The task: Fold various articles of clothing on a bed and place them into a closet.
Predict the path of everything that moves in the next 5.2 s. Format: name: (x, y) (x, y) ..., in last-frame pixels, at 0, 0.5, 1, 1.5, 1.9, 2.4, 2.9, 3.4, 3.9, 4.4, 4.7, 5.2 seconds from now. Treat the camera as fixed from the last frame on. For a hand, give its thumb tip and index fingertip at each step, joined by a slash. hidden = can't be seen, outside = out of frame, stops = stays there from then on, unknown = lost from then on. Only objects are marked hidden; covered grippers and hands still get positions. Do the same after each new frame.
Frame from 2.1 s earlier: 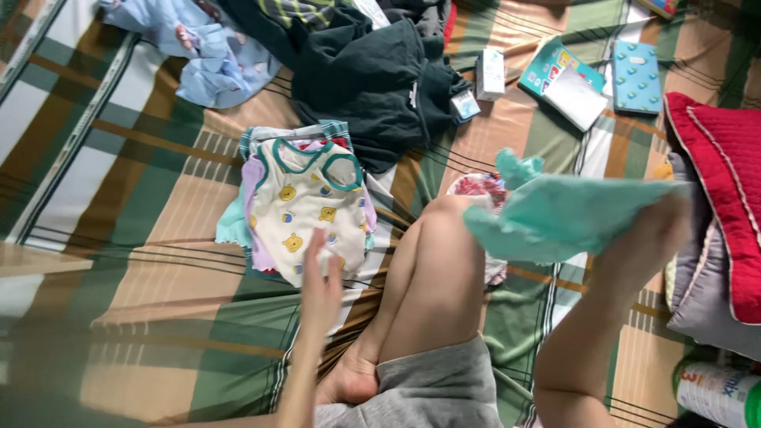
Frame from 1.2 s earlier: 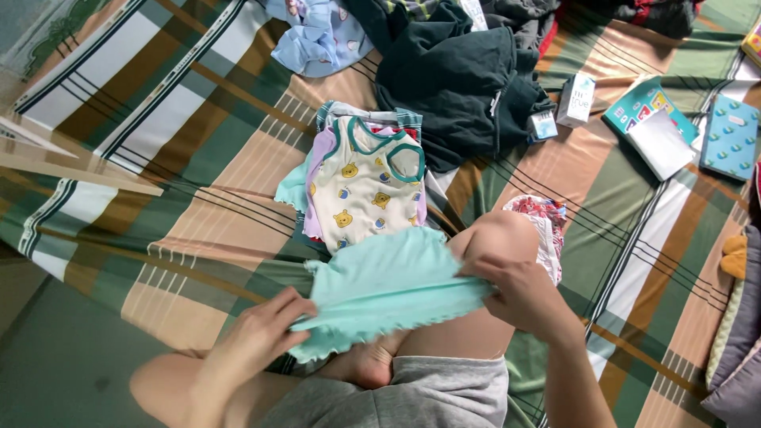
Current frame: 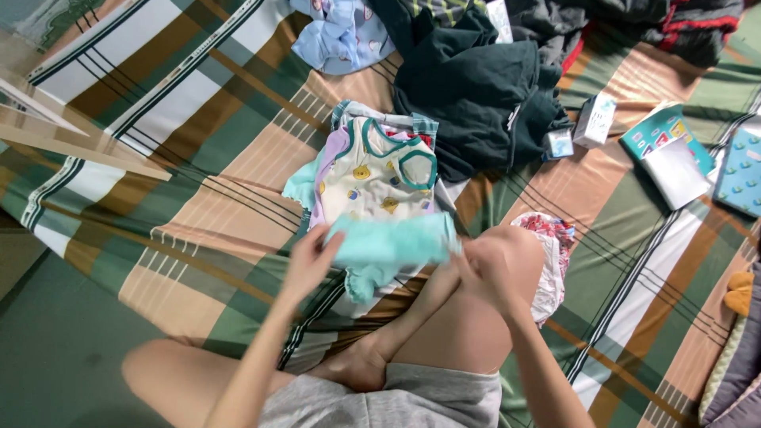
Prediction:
mint green baby shirt: (390, 244) (369, 213) (374, 192) (388, 185) stops
white baby shorts: (549, 273) (549, 273) (549, 273) (549, 273) (549, 273) (560, 283) (646, 279) (434, 300) (439, 287) (391, 297) (413, 294) (403, 303)
left hand: (341, 239)/(340, 240) (320, 154)/(316, 152) (354, 165)/(354, 140) (365, 196)/(358, 165) (359, 221)/(352, 198) (357, 225)/(350, 201) (355, 238)/(349, 218) (449, 358)/(457, 320) (389, 309)/(392, 295) (352, 272)/(357, 257) (377, 313)/(377, 295) (394, 323)/(410, 284)
right hand: (458, 253)/(460, 261) (447, 162)/(443, 177) (392, 168)/(406, 141) (379, 198)/(384, 164) (580, 253)/(585, 249) (555, 278)/(568, 275) (699, 290)/(701, 295) (449, 355)/(448, 339) (458, 318)/(477, 309) (448, 291)/(453, 274) (457, 325)/(456, 311) (407, 347)/(409, 330)

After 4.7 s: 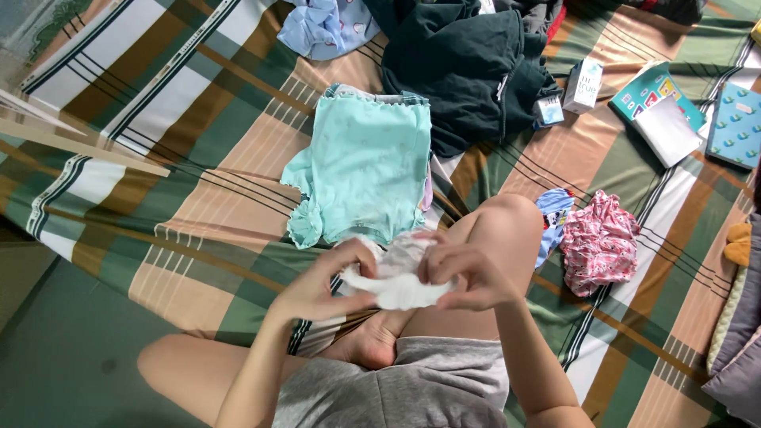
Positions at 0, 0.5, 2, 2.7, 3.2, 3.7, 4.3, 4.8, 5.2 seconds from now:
white baby shorts: (398, 276) (394, 287) (374, 167) (374, 178) stops
blue panda-print garment: (552, 218) (552, 218) (552, 218) (552, 218) (555, 226) (513, 219) (384, 229) (369, 256) (382, 281)
left hand: (369, 299)/(367, 282) (389, 308)/(402, 269) (359, 185)/(356, 158) (369, 242)/(352, 213) (379, 260)/(375, 240) (374, 261)/(371, 248) (355, 249)/(353, 263) (352, 274)/(360, 255) (381, 291)/(379, 256)
right hand: (448, 303)/(447, 290) (404, 330)/(404, 313) (383, 180)/(388, 148) (529, 210)/(534, 189) (540, 242)/(551, 239) (555, 224)/(536, 210) (424, 231)/(411, 211) (407, 261)/(415, 240) (398, 286)/(389, 268)

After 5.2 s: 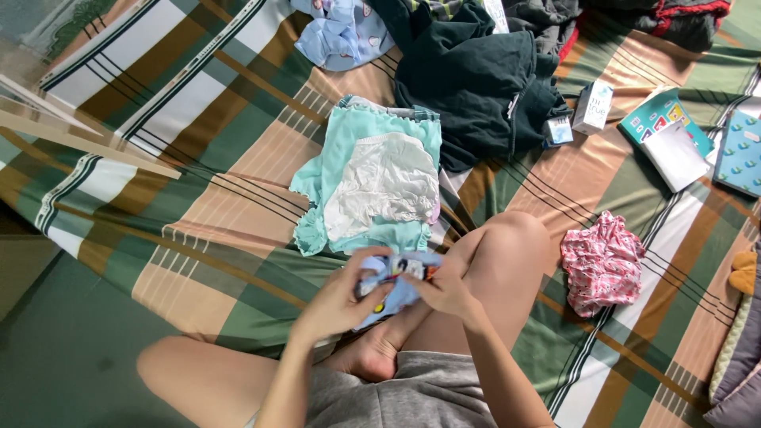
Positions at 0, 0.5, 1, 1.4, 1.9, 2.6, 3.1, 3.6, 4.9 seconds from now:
blue panda-print garment: (390, 279) (379, 238) (383, 174) (385, 166) (365, 192) (387, 172) stops
pink checked shorts: (603, 264) (603, 264) (603, 264) (603, 264) (603, 264) (603, 264) (599, 261) (528, 214) (375, 238)
left hand: (388, 289)/(387, 255) (332, 220)/(334, 209) (340, 155)/(302, 142) (380, 215)/(364, 206) (304, 216)/(300, 214) (381, 209)/(366, 177) (378, 209)/(367, 182) (364, 220)/(367, 202) (349, 232)/(342, 204)
right hand: (402, 287)/(395, 269) (425, 208)/(429, 212) (401, 173)/(415, 148) (379, 173)/(380, 154) (356, 194)/(362, 157) (425, 197)/(426, 174) (576, 273)/(587, 268) (595, 214)/(565, 201) (415, 257)/(394, 236)

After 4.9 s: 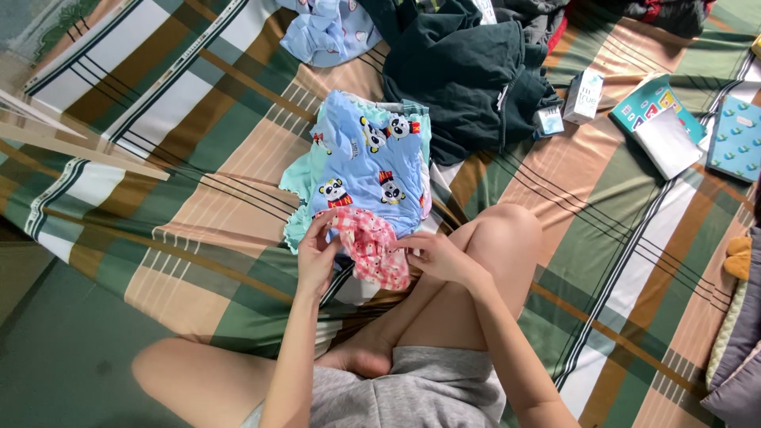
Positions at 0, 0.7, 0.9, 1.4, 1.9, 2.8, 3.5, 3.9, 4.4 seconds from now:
pink checked shorts: (371, 244) (384, 154) (380, 153) (374, 179) (375, 176) (362, 181) hidden hidden hidden
stack of baby clothes with teal striped garment: (369, 172) (369, 172) (369, 172) (369, 172) (372, 174) (360, 199) (347, 175) (353, 177) (339, 212)
left hand: (345, 238)/(336, 210) (342, 158)/(320, 152) (354, 177)/(333, 174) (341, 211)/(319, 196) (349, 202)/(304, 190) (308, 214)/(326, 212) (332, 172)/(281, 168) (323, 162)/(331, 169) (294, 223)/(309, 217)
right hand: (413, 261)/(390, 240) (406, 180)/(413, 180) (404, 186)/(410, 176) (406, 208)/(428, 176) (391, 196)/(433, 178) (422, 209)/(426, 200) (381, 174)/(419, 161) (388, 159)/(385, 168) (388, 187)/(378, 197)

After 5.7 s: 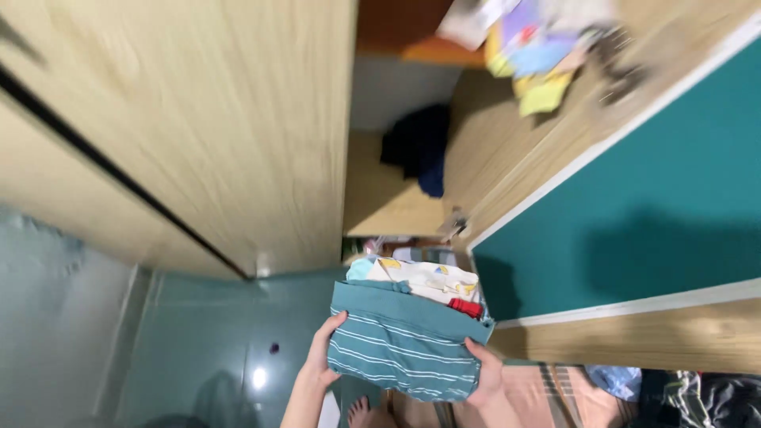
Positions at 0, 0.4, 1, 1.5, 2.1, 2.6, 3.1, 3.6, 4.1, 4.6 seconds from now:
stack of baby clothes with teal striped garment: (408, 333) (409, 287) (476, 178) (494, 23) outside outside outside outside outside outside
left hand: (343, 315)/(362, 318) (316, 250)/(363, 255) (448, 148)/(448, 159) outside/(465, 10) outside outside outside outside outside (566, 6)/outside
right hand: (468, 340)/(448, 336) (472, 328)/(451, 309) (496, 253)/(482, 227) (506, 128)/(489, 109) outside/(562, 3) outside/(596, 24) outside (523, 1)/outside (451, 78)/(501, 61) (460, 85)/(528, 76)

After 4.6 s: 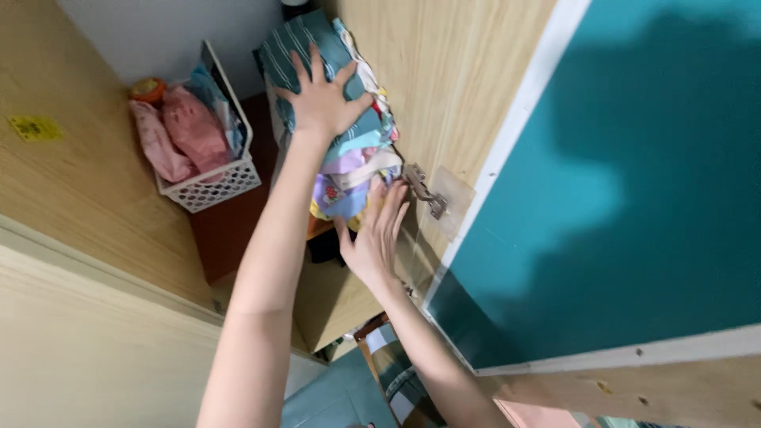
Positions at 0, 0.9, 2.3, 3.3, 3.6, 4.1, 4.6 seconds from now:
stack of baby clothes with teal striped garment: (323, 89) (356, 119) hidden hidden hidden hidden hidden
dark green shirt: hidden outside outside (740, 413) outside outside outside
left hand: (373, 98)/(352, 63) (448, 404)/(452, 398) outside (611, 424)/(610, 415) outside/(651, 407) (665, 415)/(666, 406) outside
right hand: (339, 219)/(385, 185) (444, 389)/(441, 374) outside (671, 408)/(672, 407) (639, 421)/(632, 416) outside outside

